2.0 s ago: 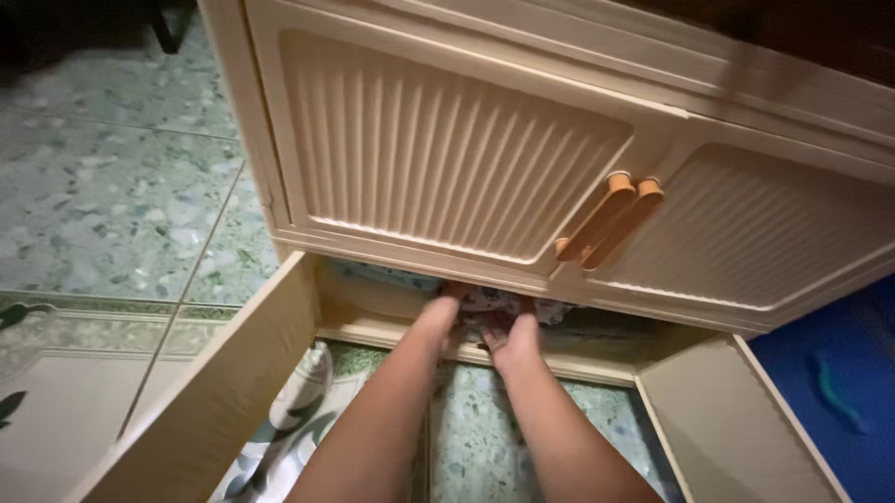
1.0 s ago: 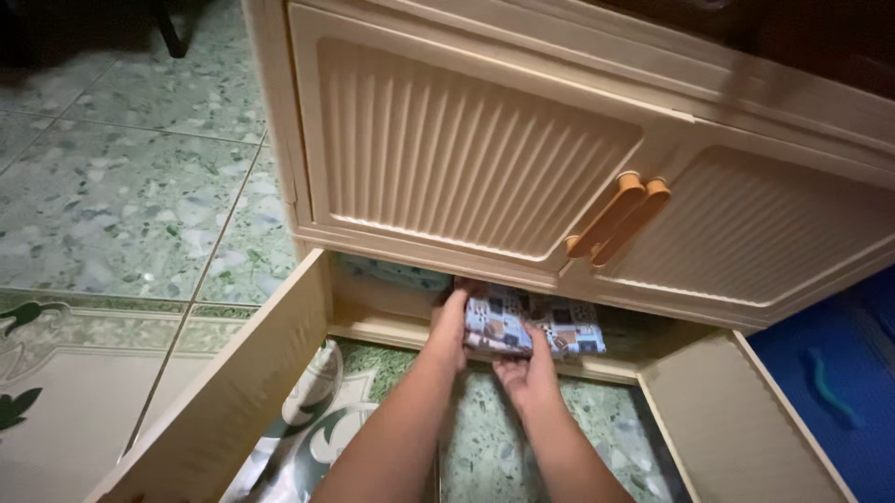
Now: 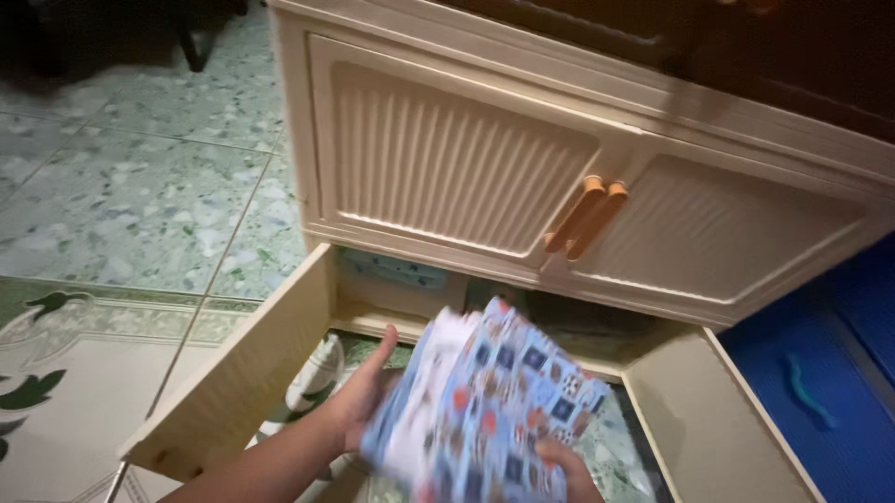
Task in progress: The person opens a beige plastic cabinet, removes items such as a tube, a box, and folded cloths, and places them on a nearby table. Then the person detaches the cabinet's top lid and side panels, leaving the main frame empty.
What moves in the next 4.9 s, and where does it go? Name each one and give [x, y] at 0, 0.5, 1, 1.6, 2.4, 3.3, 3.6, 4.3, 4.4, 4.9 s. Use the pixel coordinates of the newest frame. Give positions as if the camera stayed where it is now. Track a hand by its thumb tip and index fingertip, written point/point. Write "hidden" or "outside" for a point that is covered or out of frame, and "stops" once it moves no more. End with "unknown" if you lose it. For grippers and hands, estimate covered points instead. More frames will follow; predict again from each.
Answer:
folded sports-print cloths: [489, 412] [415, 418] [393, 416] [324, 461] [324, 493] outside outside [351, 463] [352, 468] outside
light blue printed cloth: [392, 270] [392, 270] [407, 286] [414, 408] [409, 413] [405, 447] [339, 358] [395, 424] [397, 429] [292, 371]
white towel with purple trim: [399, 295] [399, 295] [399, 295] [399, 295] [399, 285] [419, 344] [432, 438] [452, 442] [455, 443] hidden
left hand: [393, 328]/[455, 373] [371, 420]/[384, 389] [351, 419]/[369, 415] [337, 394]/[369, 404] [374, 425]/[347, 379] [370, 400]/[354, 389] [384, 390]/[372, 381] unknown
right hand: [534, 463]/[528, 420] [473, 403]/[475, 400] [441, 255]/[436, 263] [472, 432]/[469, 416] [453, 285]/[448, 285] [509, 383]/[499, 368] [510, 466]/[525, 438] [462, 437]/[470, 372] [465, 441]/[471, 380] [536, 377]/[509, 261]

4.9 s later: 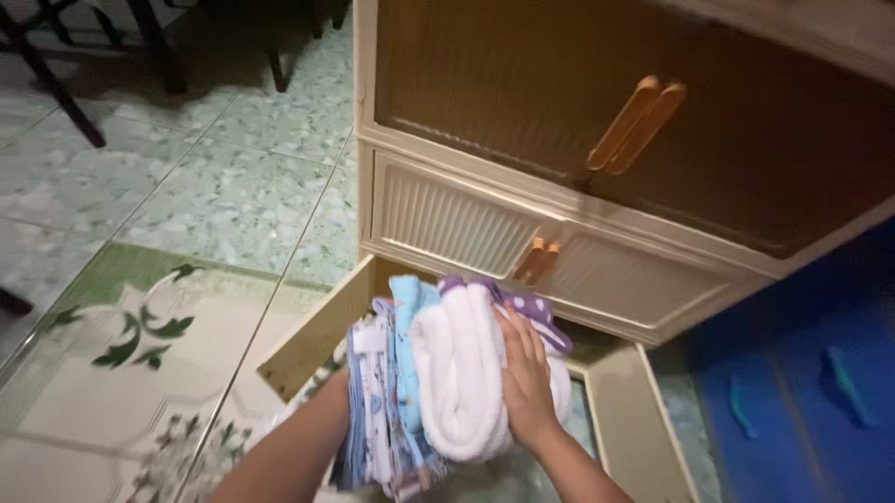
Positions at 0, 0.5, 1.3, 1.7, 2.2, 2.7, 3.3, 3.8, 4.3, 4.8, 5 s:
folded sports-print cloths: [375, 412] outside hidden hidden hidden hidden outside outside outside outside outside
light blue printed cloth: [407, 349] outside hidden hidden hidden hidden outside outside outside outside outside
white towel with purple trim: [473, 366] hidden hidden hidden hidden hidden hidden hidden hidden outside outside
right hand: [498, 362]/[496, 312] outside/[415, 236] unknown

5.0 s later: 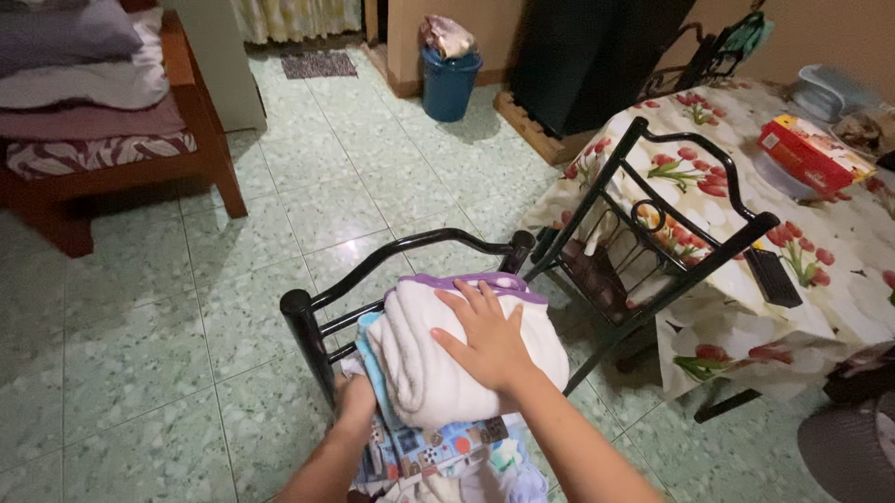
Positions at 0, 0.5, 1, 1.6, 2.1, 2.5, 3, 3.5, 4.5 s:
folded sports-print cloths: [427, 444] [436, 439] [424, 447] [390, 462] [390, 465] [470, 468] outside outside outside
light blue printed cloth: [369, 342] [370, 320] [362, 343] [351, 349] [355, 334] [453, 307] outside outside [893, 252]
white towel with purple trim: [468, 349] [477, 347] [464, 356] [441, 368] [450, 374] [652, 427] outside outside outside
left hand: [355, 363]/[353, 370] [380, 322]/[347, 313] [349, 388]/[379, 394] [361, 397]/[391, 398] [365, 386]/[397, 391] [421, 332]/[464, 332] [694, 414]/[737, 419] [840, 386]/[879, 398] [734, 268]/[720, 267]
right hand: [434, 336]/[441, 294] [428, 338]/[440, 289] [429, 348]/[438, 296] [429, 357]/[445, 297] [433, 356]/[452, 294] [528, 324]/[558, 251] outside outside [870, 272]/[888, 265]

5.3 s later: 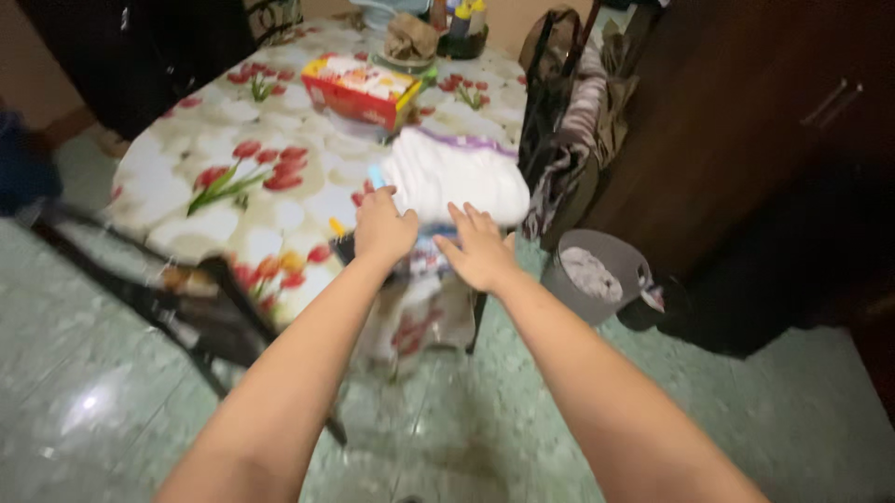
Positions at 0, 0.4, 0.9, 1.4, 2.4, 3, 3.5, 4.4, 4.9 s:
left hand: [410, 215]/[390, 190] [518, 368]/[507, 323] outside outside outside outside outside outside outside
right hand: [436, 243]/[452, 204] [526, 420]/[547, 369] outside outside outside outside outside outside outside

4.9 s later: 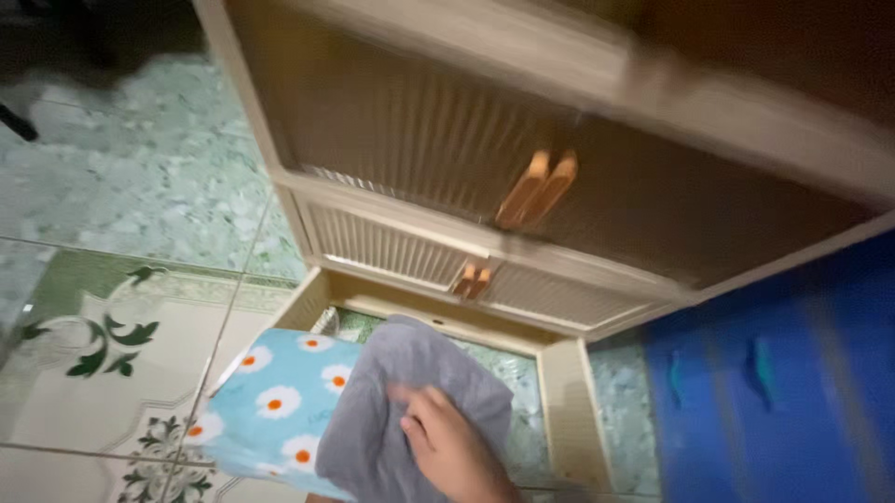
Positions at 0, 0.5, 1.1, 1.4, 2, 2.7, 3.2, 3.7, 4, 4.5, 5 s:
folded daisy blanket and gray towel bundle: [357, 412] [60, 273] outside outside outside outside hidden hidden hidden hidden hidden
beige ribbed cabinet door: [287, 319] [287, 319] [287, 319] [287, 319] [287, 319] [287, 319] [287, 319] [287, 319] [287, 319] [287, 319] [366, 328]
beige ribbed cabinet door: [573, 412] [573, 412] [573, 412] [573, 412] [573, 412] [573, 412] [573, 412] [573, 412] [573, 412] [573, 412] [624, 407]
left hand: [378, 367]/[409, 332] outside outside outside outside outside outside outside [218, 158]/[236, 176] [426, 363]/[423, 340] [406, 328]/[388, 298]
right hand: [401, 422]/[394, 390] outside unknown

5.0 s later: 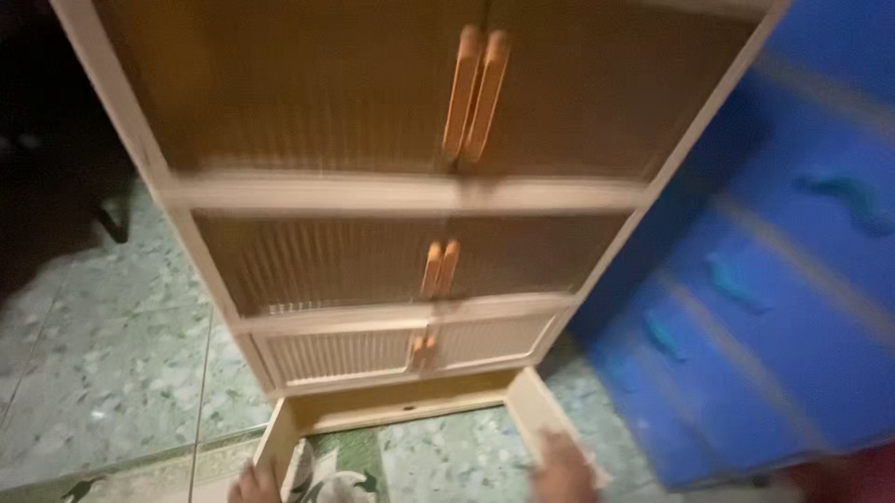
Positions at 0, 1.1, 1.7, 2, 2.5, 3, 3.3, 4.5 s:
beige ribbed cabinet door: [277, 447] [383, 424] [369, 389] [378, 386] hidden hidden hidden hidden
beige ribbed cabinet door: [548, 423] [532, 403] [501, 372] [507, 380] hidden hidden hidden hidden
left hand: [310, 429]/[285, 404] [393, 398]/[394, 419] [402, 373]/[395, 367] [403, 390]/[400, 385] [469, 426]/[455, 409] outside unknown
right hand: [528, 446]/[546, 406] [520, 388]/[530, 390] [460, 378]/[466, 369] [460, 392]/[469, 373] [456, 380]/[464, 356] outside unknown

